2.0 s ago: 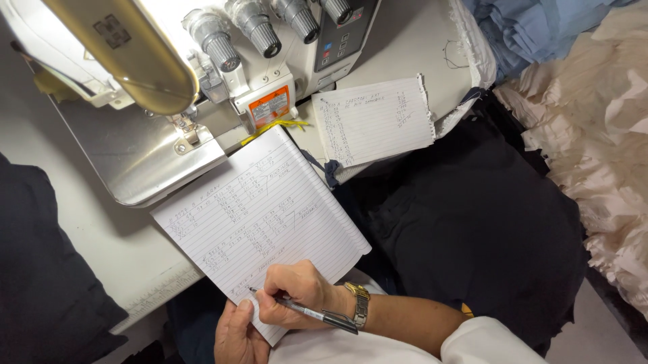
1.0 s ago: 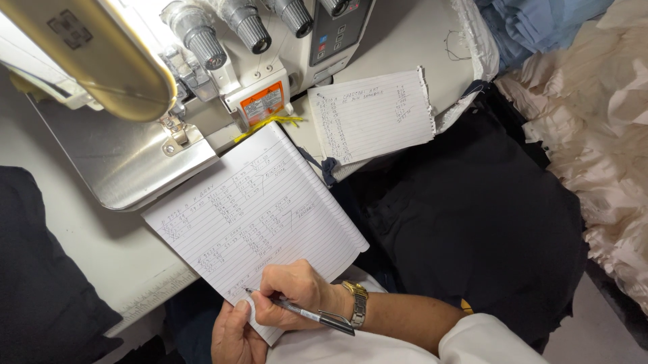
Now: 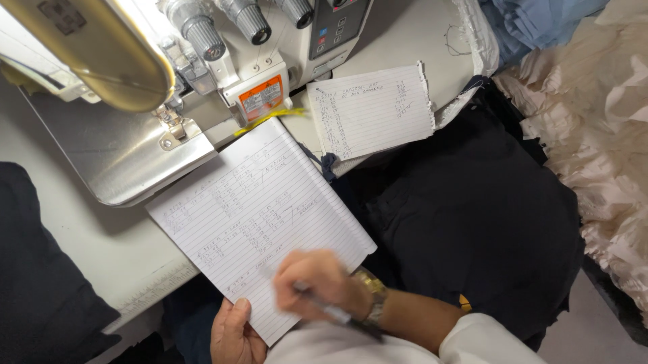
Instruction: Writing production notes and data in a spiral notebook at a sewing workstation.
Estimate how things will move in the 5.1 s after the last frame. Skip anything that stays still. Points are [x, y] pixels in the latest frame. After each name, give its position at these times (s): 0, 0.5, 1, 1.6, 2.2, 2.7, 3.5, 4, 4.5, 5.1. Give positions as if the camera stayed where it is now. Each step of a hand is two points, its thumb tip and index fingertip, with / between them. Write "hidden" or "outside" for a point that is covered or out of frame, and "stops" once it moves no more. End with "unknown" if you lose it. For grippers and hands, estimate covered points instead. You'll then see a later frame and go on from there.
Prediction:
black-capped ballpoint pen: [324, 304] [396, 160] [405, 165] [298, 317] [296, 321] [293, 326] [292, 325] [291, 322] [294, 320] [294, 317]
right hand: [286, 282]/[293, 303] [367, 126]/[368, 120] [379, 125]/[379, 118] [253, 309]/[260, 305] [253, 310]/[259, 305] [250, 309]/[260, 306] [250, 305]/[265, 310] [248, 302]/[265, 308] [253, 299]/[268, 305] [253, 297]/[269, 303]

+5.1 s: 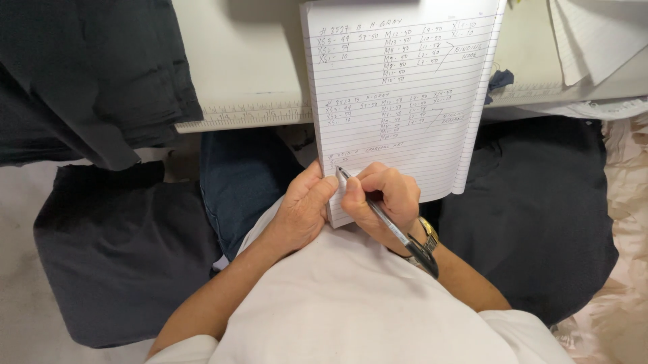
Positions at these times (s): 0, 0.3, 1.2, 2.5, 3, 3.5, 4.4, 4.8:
large lined notebook: [399, 105] [399, 106] [398, 106] [384, 115] stops
black-capped ballpoint pen: [388, 221] [394, 223] [394, 220] [547, 102] [544, 101] [610, 109] stops
small notepad with torn edge: [597, 35] [597, 35] [597, 35] [606, 44] stops
left hand: [339, 175]/[355, 152] [339, 175]/[354, 151] [339, 173]/[354, 150] [340, 176]/[341, 148] stops
right hand: [353, 180]/[365, 195] [363, 181]/[374, 195] [363, 178]/[374, 193] [542, 87]/[569, 62] [551, 102]/[569, 60] [595, 80]/[573, 62] [591, 80]/[576, 62] [588, 80]/[571, 64]

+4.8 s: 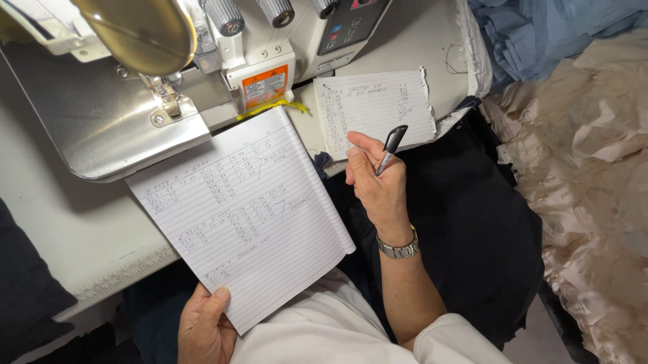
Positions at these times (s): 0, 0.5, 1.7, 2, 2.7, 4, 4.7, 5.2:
black-capped ballpoint pen: [386, 158] [385, 159] [390, 167] [393, 217] [290, 325] [268, 327] [272, 323] [275, 318]
left hand: [224, 291]/[224, 260] [224, 290]/[224, 260] [223, 290]/[223, 260] [223, 290]/[222, 260] [237, 294]/[243, 266] [222, 298]/[226, 265] [217, 297]/[222, 265] [221, 295]/[225, 259]
right hand: [353, 149]/[350, 136] [353, 151]/[348, 137] [358, 155]/[351, 144] [385, 188]/[329, 197] [239, 307]/[239, 298] [223, 301]/[239, 310] [230, 299]/[246, 305] [233, 295]/[248, 300]

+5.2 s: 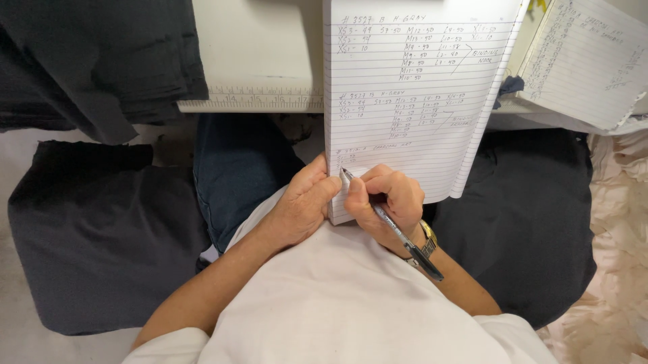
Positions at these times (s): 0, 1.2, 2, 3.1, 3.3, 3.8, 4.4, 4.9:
large lined notebook: [414, 101] [416, 103] [412, 104] [375, 109] [374, 111] [376, 109] [376, 108] [369, 115]
black-capped ballpoint pen: [393, 224] [399, 225] [411, 222] [430, 216] [432, 218] stops
left hand: [347, 175]/[364, 141] [344, 172]/[360, 147] [346, 170]/[359, 146] [342, 169]/[343, 151] [340, 172]/[340, 151] [345, 169]/[346, 148] [345, 171]/[346, 154] [335, 171]/[334, 153]
right hand: [357, 182]/[369, 194] [366, 180]/[379, 195] [375, 178]/[388, 193] [391, 176]/[405, 190] [392, 177]/[405, 191] stops

